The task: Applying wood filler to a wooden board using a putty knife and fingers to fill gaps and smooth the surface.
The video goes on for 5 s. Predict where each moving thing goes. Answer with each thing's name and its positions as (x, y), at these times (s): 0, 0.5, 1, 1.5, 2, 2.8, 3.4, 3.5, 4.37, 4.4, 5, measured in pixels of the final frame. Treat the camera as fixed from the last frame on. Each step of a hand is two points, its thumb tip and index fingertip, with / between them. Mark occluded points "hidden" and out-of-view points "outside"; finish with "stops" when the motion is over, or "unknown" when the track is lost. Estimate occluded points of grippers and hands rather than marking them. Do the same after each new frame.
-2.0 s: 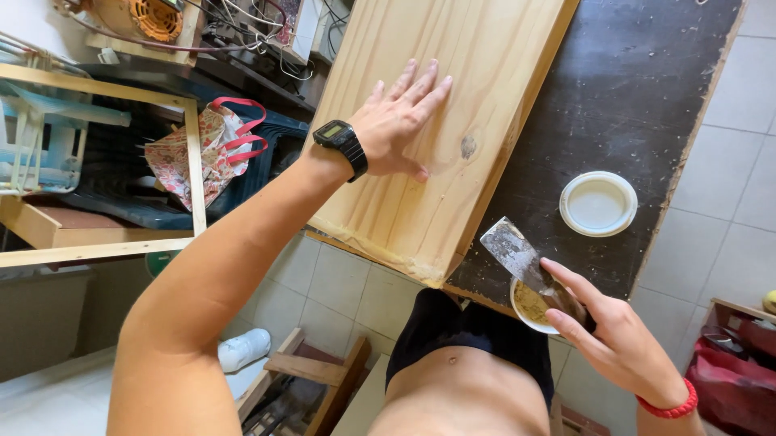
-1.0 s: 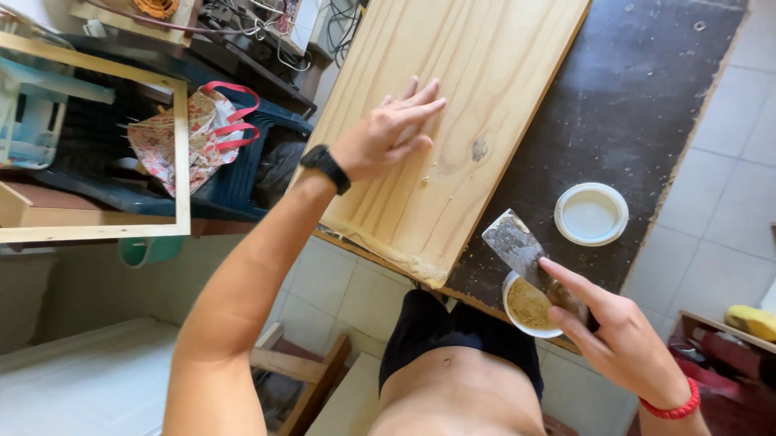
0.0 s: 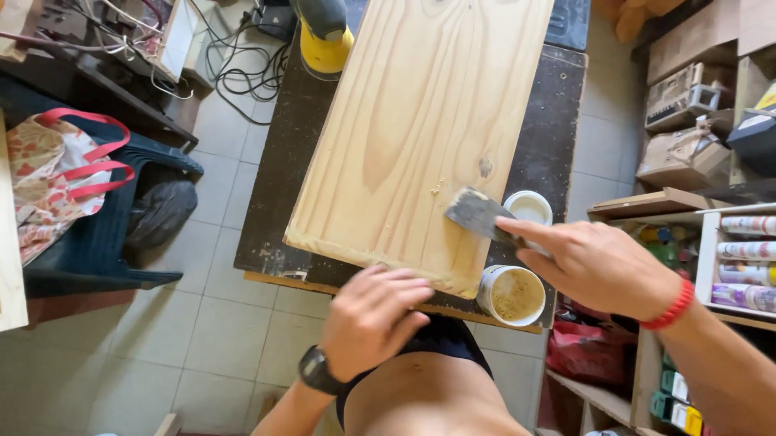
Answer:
metal putty knife with wooden handle: (500, 224) (627, 201) (574, 248) (356, 212) (562, 245) (546, 288) (497, 299) (496, 299) (490, 300) (490, 300) (482, 310)
left hand: (428, 315)/(430, 292) (297, 130)/(272, 101) (262, 375)/(265, 377) (295, 352)/(292, 348) (325, 348)/(325, 342) (388, 328)/(385, 332) (487, 346)/(484, 306) (485, 345)/(473, 295) (485, 346)/(470, 293) (484, 346)/(470, 293) (459, 350)/(464, 299)
right hand: (517, 252)/(497, 219) (633, 250)/(635, 198) (572, 292)/(574, 245) (390, 246)/(361, 215) (566, 291)/(566, 242) (560, 326)/(551, 286) (539, 333)/(505, 298) (536, 334)/(503, 297) (534, 337)/(500, 303) (533, 337)/(499, 303) (507, 359)/(489, 316)

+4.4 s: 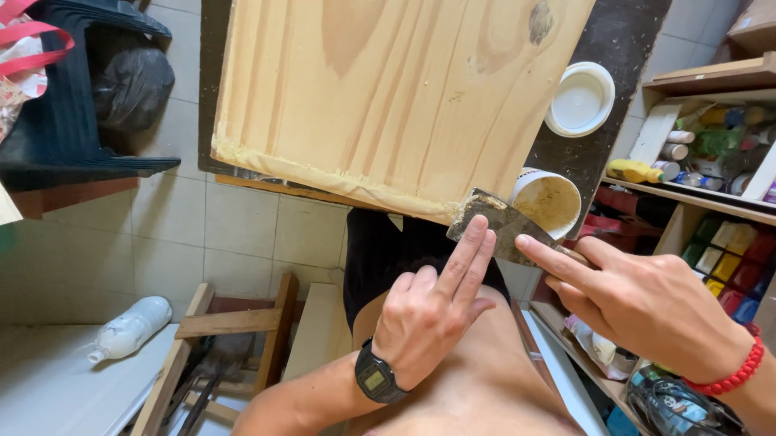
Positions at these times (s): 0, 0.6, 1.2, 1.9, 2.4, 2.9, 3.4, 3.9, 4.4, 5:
metal putty knife with wooden handle: (514, 234) (502, 248) (516, 237) (509, 244) (509, 249) (509, 249) (509, 243) (548, 267) (566, 251) (555, 228)
left hand: (498, 291)/(488, 233) (466, 296)/(480, 241) (475, 292)/(481, 235) (416, 256)/(475, 230) (413, 253)/(474, 230) (408, 252)/(473, 228) (402, 247)/(474, 223) (438, 289)/(496, 279) (422, 228)/(421, 205) (414, 223)/(450, 205)
right hand: (564, 284)/(526, 241) (526, 312)/(510, 259) (574, 286)/(529, 234) (556, 294)/(521, 247) (550, 300)/(519, 249) (550, 297)/(518, 247) (554, 294)/(516, 244) (553, 309)/(554, 267) (568, 293)/(578, 252) (561, 270)/(572, 229)

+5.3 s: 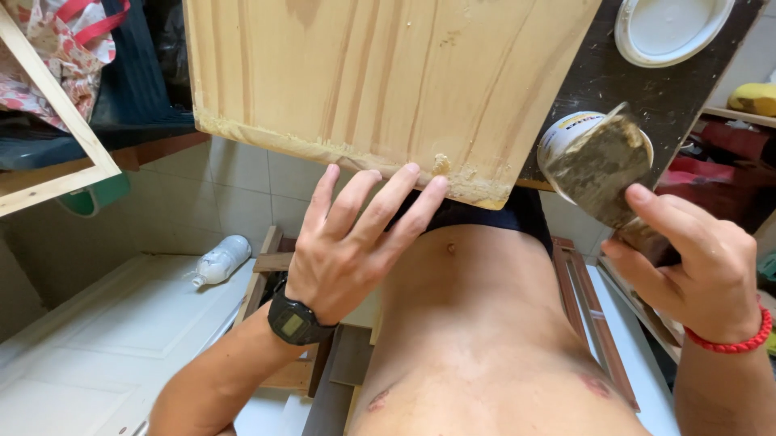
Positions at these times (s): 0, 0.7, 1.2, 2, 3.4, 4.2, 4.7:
metal putty knife with wooden handle: (615, 188) (611, 159) (600, 146) (608, 180) (618, 173) (632, 179) (635, 186)
left hand: (397, 204)/(440, 183) (420, 211)/(452, 180) (421, 205)/(450, 179) (443, 206)/(447, 182) (479, 225)/(448, 172) (472, 236)/(445, 170) (477, 248)/(456, 169)
right hand: (612, 241)/(638, 190) (611, 215)/(636, 158) (602, 204)/(635, 139) (604, 236)/(651, 167) (604, 228)/(659, 163) (612, 238)/(676, 172) (615, 244)/(681, 177)

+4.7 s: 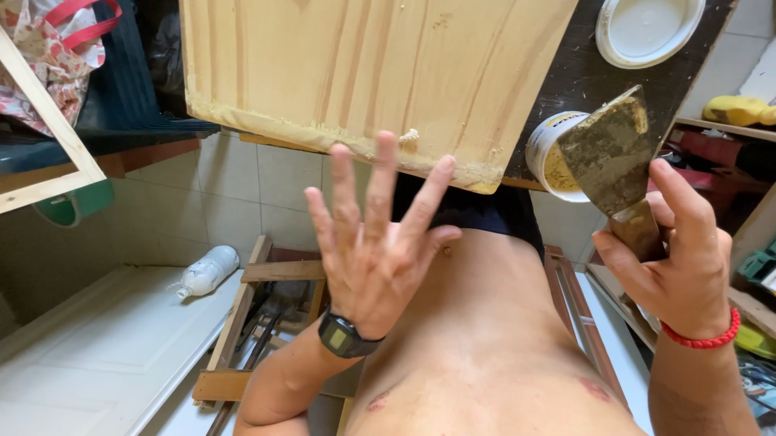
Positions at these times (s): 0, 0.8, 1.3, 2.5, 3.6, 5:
tiny wood splinter: hidden hidden hidden hidden (426, 231) (348, 213)
left hand: (469, 235)/(448, 158) (482, 230)/(455, 166) (461, 241)/(461, 191) (365, 237)/(359, 217) (406, 232)/(409, 231) (343, 208)/(344, 215)
right hand: (602, 236)/(662, 168) (486, 124)/(532, 76) (468, 58)/(495, 15) (425, 191)/(418, 190) (441, 227)/(457, 191) (418, 199)/(418, 172)

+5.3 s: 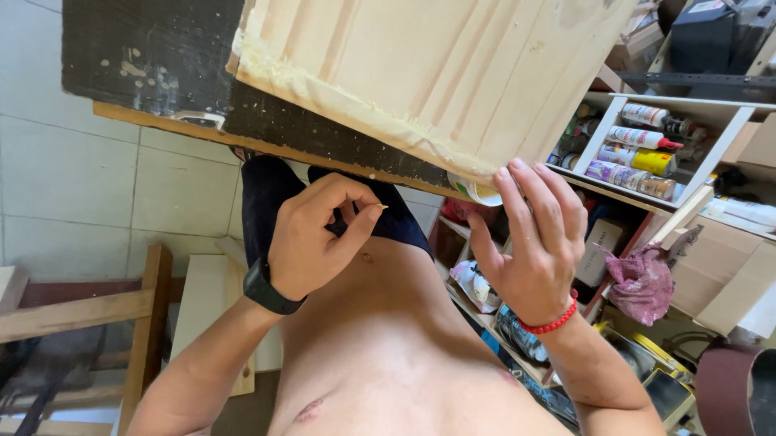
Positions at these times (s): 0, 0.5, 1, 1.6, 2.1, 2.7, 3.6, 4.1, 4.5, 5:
metal putty knife with wooden handle: hidden hidden hidden hidden hidden hidden hidden (563, 99) (552, 165) (551, 164)
pale pine wooden board: (430, 70) (430, 70) (412, 74) (413, 68) (404, 78) (405, 69) (458, 90) stops
tiny wood splinter: (383, 207) (362, 194) (283, 137) (309, 146) (305, 138) (311, 132) (377, 203) (443, 232) hidden hidden
left hand: (374, 205)/(373, 212) (353, 190)/(353, 201) (265, 135)/(277, 131) (288, 138)/(299, 139) (289, 131)/(296, 136) (295, 126)/(298, 128) (373, 205)/(366, 206) (433, 230)/(431, 230) (508, 238)/(495, 261) (497, 217)/(489, 239)
right hand: (474, 210)/(496, 175) (510, 191)/(515, 169) (503, 158)/(579, 27) (496, 162)/(548, 45) (531, 152)/(579, 27) (496, 159)/(564, 37) (487, 105)/(496, 79) (556, 122)/(574, 70) (583, 199)/(552, 174) (582, 209)/(542, 175)

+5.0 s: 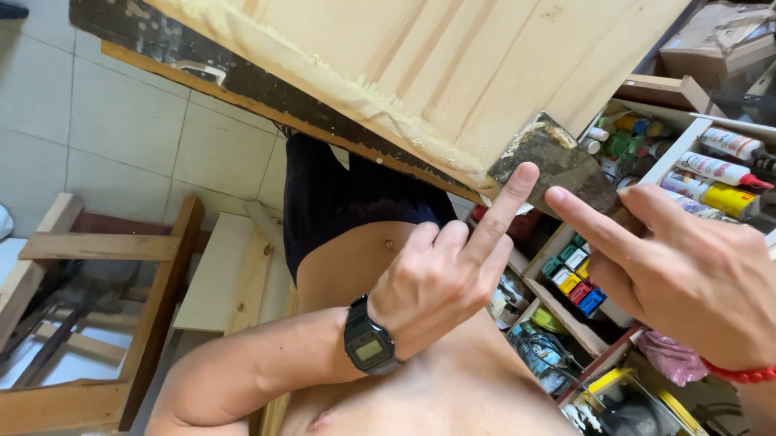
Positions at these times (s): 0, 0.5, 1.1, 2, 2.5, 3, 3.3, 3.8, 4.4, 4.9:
metal putty knife with wooden handle: (570, 179) (569, 176) (567, 182) (563, 185) (564, 191) (566, 185) (562, 185) (563, 195) stops
left hand: (484, 230)/(474, 254) (480, 234)/(482, 249) (481, 230)/(468, 259) (481, 225)/(467, 250) (469, 237)/(481, 234) (480, 228)/(472, 248) (487, 225)/(483, 227) (488, 235)/(472, 254) (485, 228)/(496, 221) (497, 235)/(473, 256)
right hand: (600, 240)/(555, 190) (602, 238)/(555, 186) (605, 242)/(558, 194) (601, 244)/(556, 198) (596, 260)/(557, 195) (604, 251)/(559, 193) (604, 252)/(556, 188) (599, 260)/(560, 202) (606, 261)/(560, 197) (607, 257)/(559, 198)

